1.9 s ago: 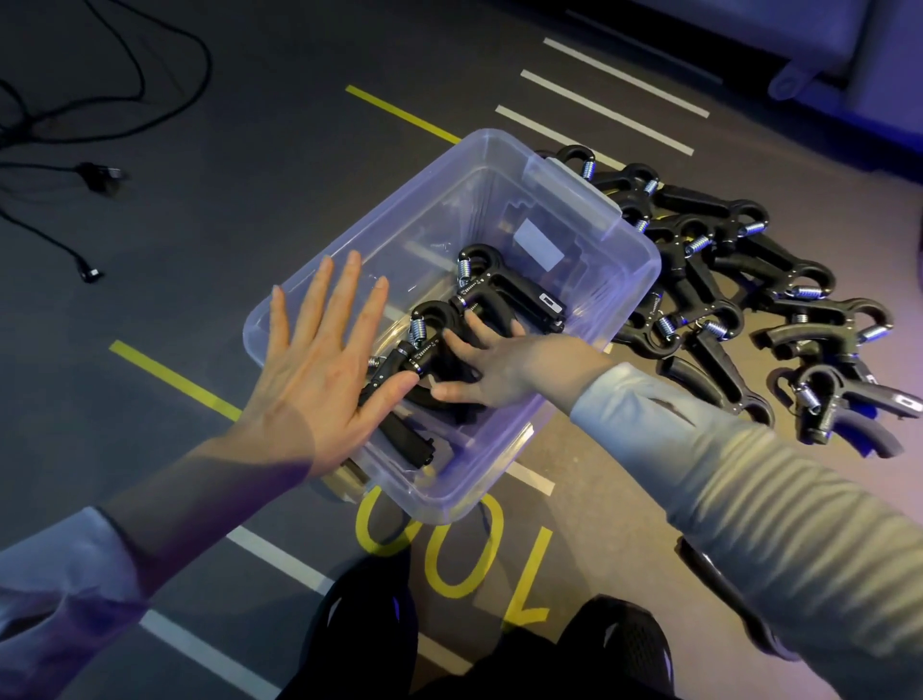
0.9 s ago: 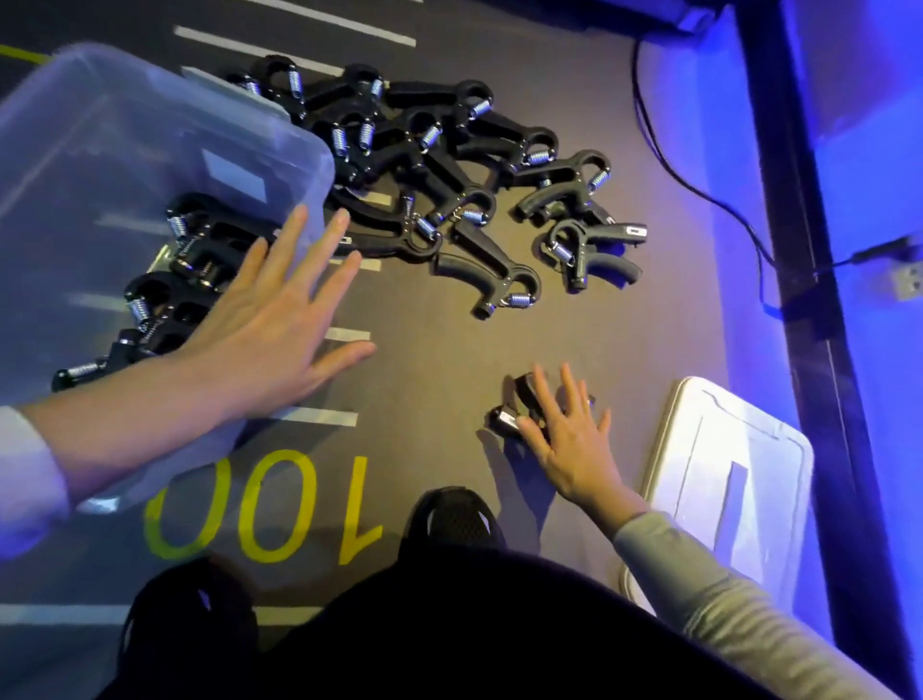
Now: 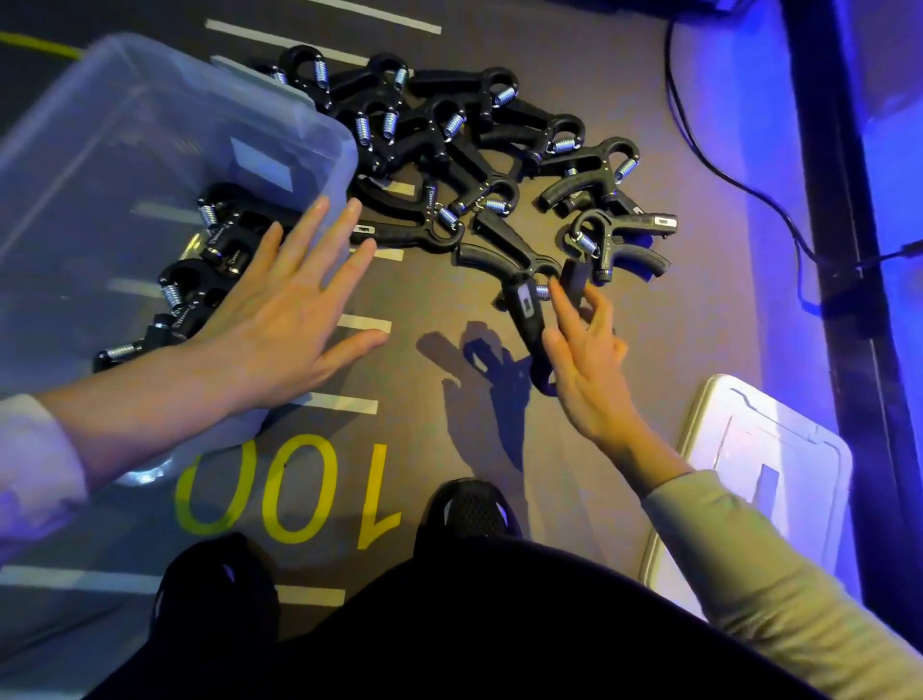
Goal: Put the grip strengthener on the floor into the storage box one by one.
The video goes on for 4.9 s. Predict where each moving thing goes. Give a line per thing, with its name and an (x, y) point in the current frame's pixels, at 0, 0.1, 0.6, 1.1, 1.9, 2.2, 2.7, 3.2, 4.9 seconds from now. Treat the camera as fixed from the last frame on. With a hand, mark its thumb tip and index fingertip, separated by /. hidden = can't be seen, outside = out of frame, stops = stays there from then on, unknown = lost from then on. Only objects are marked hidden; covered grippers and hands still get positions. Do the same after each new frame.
black grip strengthener: (545, 325) (521, 260) (58, 134) outside (127, 352) (147, 371) (147, 368) (112, 338) (136, 381)
left hand: (392, 322)/(362, 234) (372, 313)/(338, 221) (109, 248)/outside (3, 326)/outside (15, 345)/outside (7, 345)/outside outside outside (1, 340)/outside
right hand: (551, 313)/(546, 268) (541, 248)/(531, 195) (56, 57)/(30, 18) outside (23, 304)/(89, 331) (49, 342)/(78, 317) (45, 342)/(90, 367) (103, 385)/(70, 347) (94, 414)/(106, 372)

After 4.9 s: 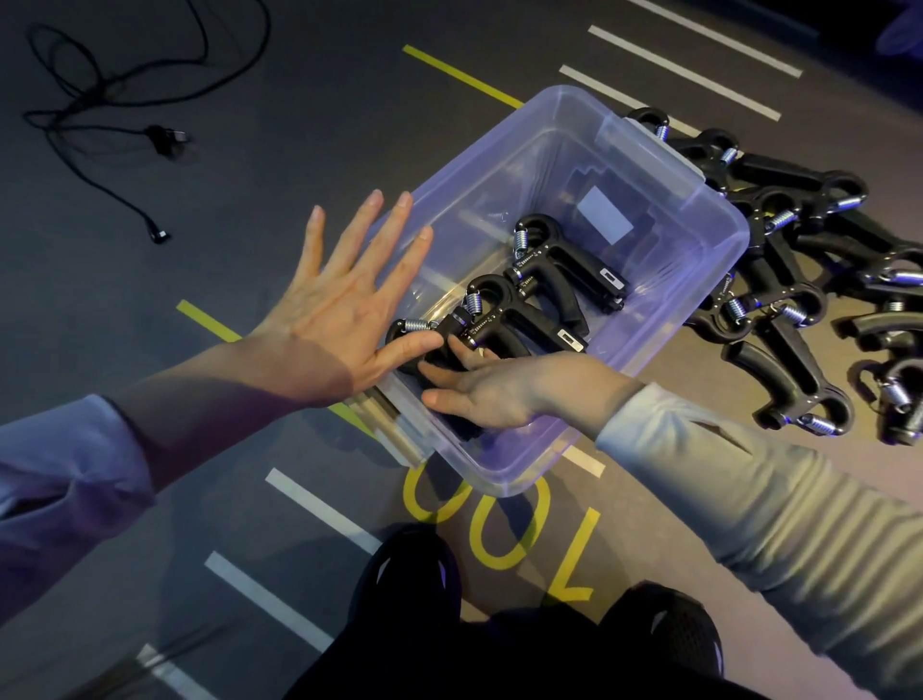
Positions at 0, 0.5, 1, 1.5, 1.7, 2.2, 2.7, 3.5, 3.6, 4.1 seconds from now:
black grip strengthener: (433, 368) (434, 365) (451, 390) stops
black grip strengthener: (790, 378) (790, 378) (790, 378) (790, 378) (790, 378) (790, 378) (790, 378) (843, 362) (867, 331) (814, 130)
left hand: (441, 331)/(429, 216) (450, 330)/(436, 217) (472, 318)/(451, 192) (571, 414)/(529, 207) (745, 428)/(695, 202) (852, 365)/(849, 219) (838, 337)/(825, 221) (785, 366)/(784, 248) (772, 366)/(771, 245) (631, 296)/(607, 135)
right hand: (424, 396)/(422, 355) (396, 385)/(421, 347) (406, 356)/(418, 279) (487, 378)/(548, 226) (649, 337)/(767, 201) (809, 346)/(914, 290) (732, 392)/(754, 349) (812, 379)/(812, 349) (846, 352)/(847, 317) (896, 142)/(857, 58)

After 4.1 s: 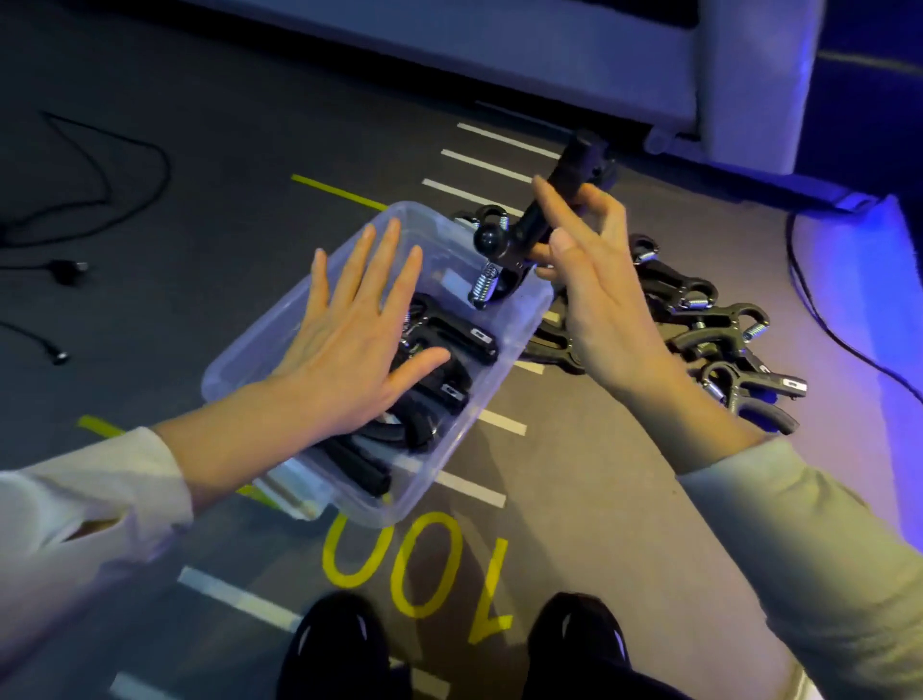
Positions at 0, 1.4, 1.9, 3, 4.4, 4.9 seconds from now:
black grip strengthener: (534, 224) (427, 323) (415, 307) (442, 321) stops
left hand: (439, 344)/(405, 240) (378, 348)/(367, 323) (360, 359)/(344, 263) (342, 359)/(312, 291) (473, 350)/(464, 305) unknown
right hand: (545, 233)/(530, 186) (434, 351)/(432, 358) (391, 358)/(417, 334) (377, 365)/(405, 319) (597, 360)/(619, 336) (593, 313)/(603, 307)

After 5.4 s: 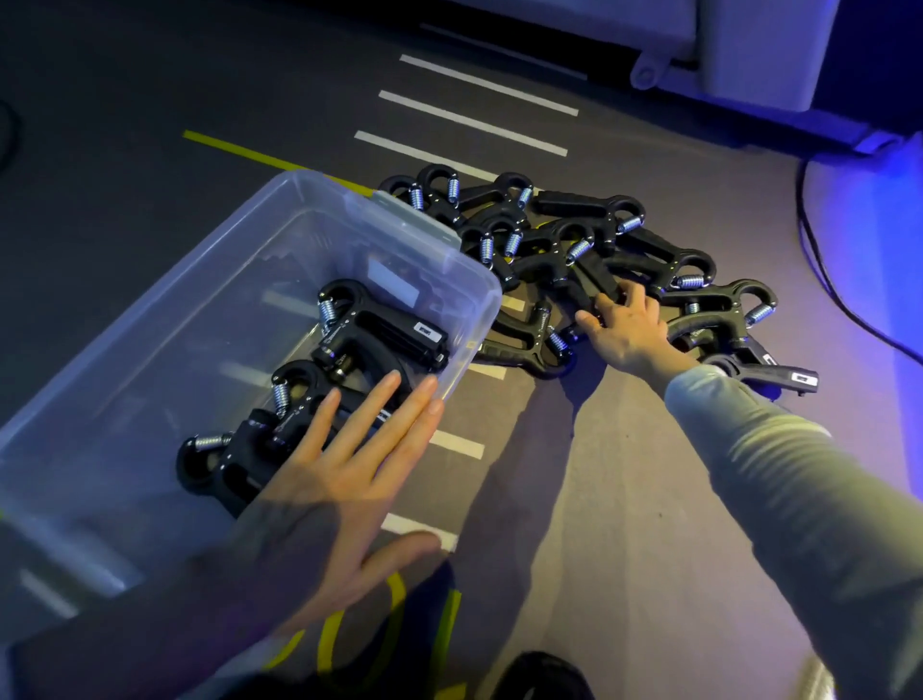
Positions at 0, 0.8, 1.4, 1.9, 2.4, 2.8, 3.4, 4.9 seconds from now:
black grip strengthener: (594, 289) (571, 262) (217, 352) (195, 358) (184, 396) (184, 362) (280, 409) (312, 396)
left hand: (441, 514)/(426, 391) (403, 510)/(376, 366) (148, 463)/(44, 309) (200, 388)/(181, 368) (127, 348)/(184, 366) (120, 350)/(184, 371) (200, 476)/(130, 339) (384, 409)/(334, 265)
right hand: (578, 311)/(591, 303) (578, 340)/(564, 245) (302, 409)/(271, 346) (237, 384)/(246, 339) (346, 398)/(280, 381) (280, 380)/(243, 385) (264, 364)/(298, 421) (349, 341)/(404, 227)

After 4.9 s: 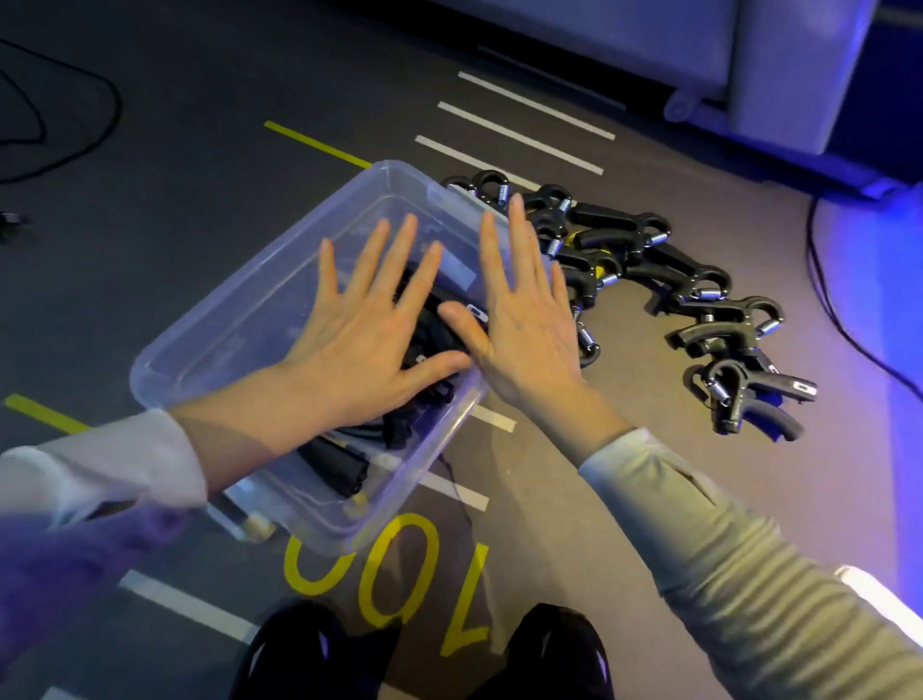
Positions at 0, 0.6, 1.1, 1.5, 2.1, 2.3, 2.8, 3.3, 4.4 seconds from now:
black grip strengthener: (583, 342) (583, 342) (560, 325) (560, 339) (594, 329) (628, 267) (338, 333) (333, 356) (322, 386)
left hand: (471, 352)/(433, 237) (592, 343)/(561, 245) (588, 340)/(563, 248) (588, 340)/(563, 249) (476, 338)/(445, 239) (404, 333)/(360, 239) (249, 386)/(232, 331) (293, 380)/(291, 300) (264, 396)/(217, 317)
right hand: (439, 300)/(490, 213) (553, 360)/(574, 313) (549, 360)/(561, 337) (556, 378)/(556, 354) (589, 384)/(602, 335) (610, 341)/(630, 270) (433, 385)/(363, 326) (405, 390)/(347, 345) (294, 423)/(332, 421)

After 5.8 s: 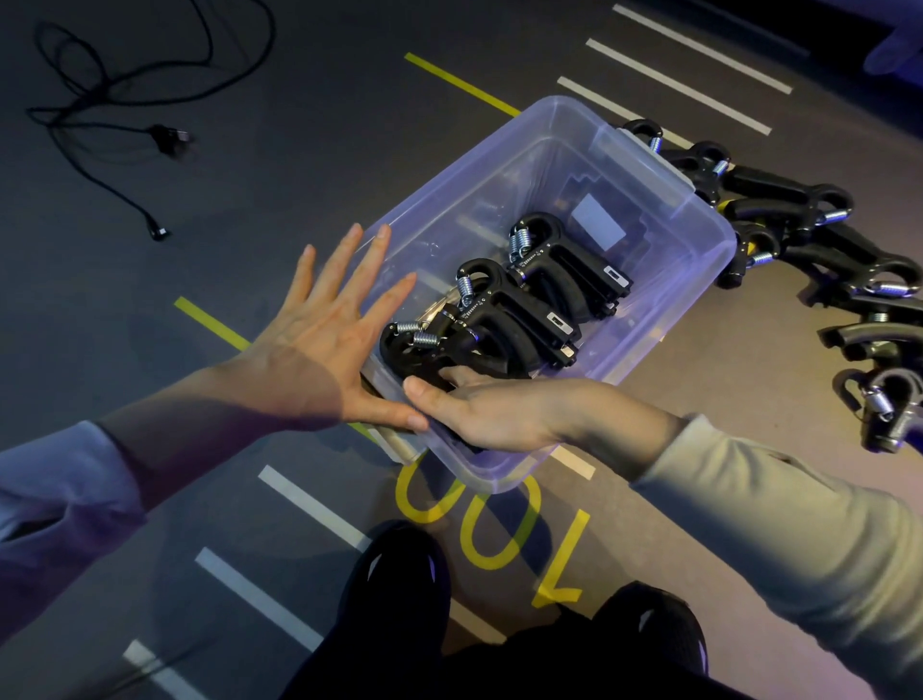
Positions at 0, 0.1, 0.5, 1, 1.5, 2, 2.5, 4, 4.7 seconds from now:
black grip strengthener: (440, 368) (438, 367) (435, 366) (436, 366) (464, 405) stops
black grip strengthener: (897, 407) (897, 407) (897, 407) (897, 407) (897, 407) (897, 407) (904, 412) (571, 231) (573, 238)
left hand: (431, 423)/(415, 265) (431, 423)/(414, 264) (431, 422)/(409, 261) (433, 421)/(411, 262) (625, 377)/(600, 242) (785, 352)/(768, 248) (775, 351)/(744, 266) (500, 341)/(481, 257) (500, 340)/(483, 252)
right hand: (401, 381)/(412, 398) (401, 379)/(402, 398) (408, 369)/(414, 384) (417, 338)/(409, 367) (618, 332)/(662, 238) (862, 396)/(910, 381) (852, 401)/(854, 401) (526, 271)/(512, 265) (478, 303)/(510, 239)

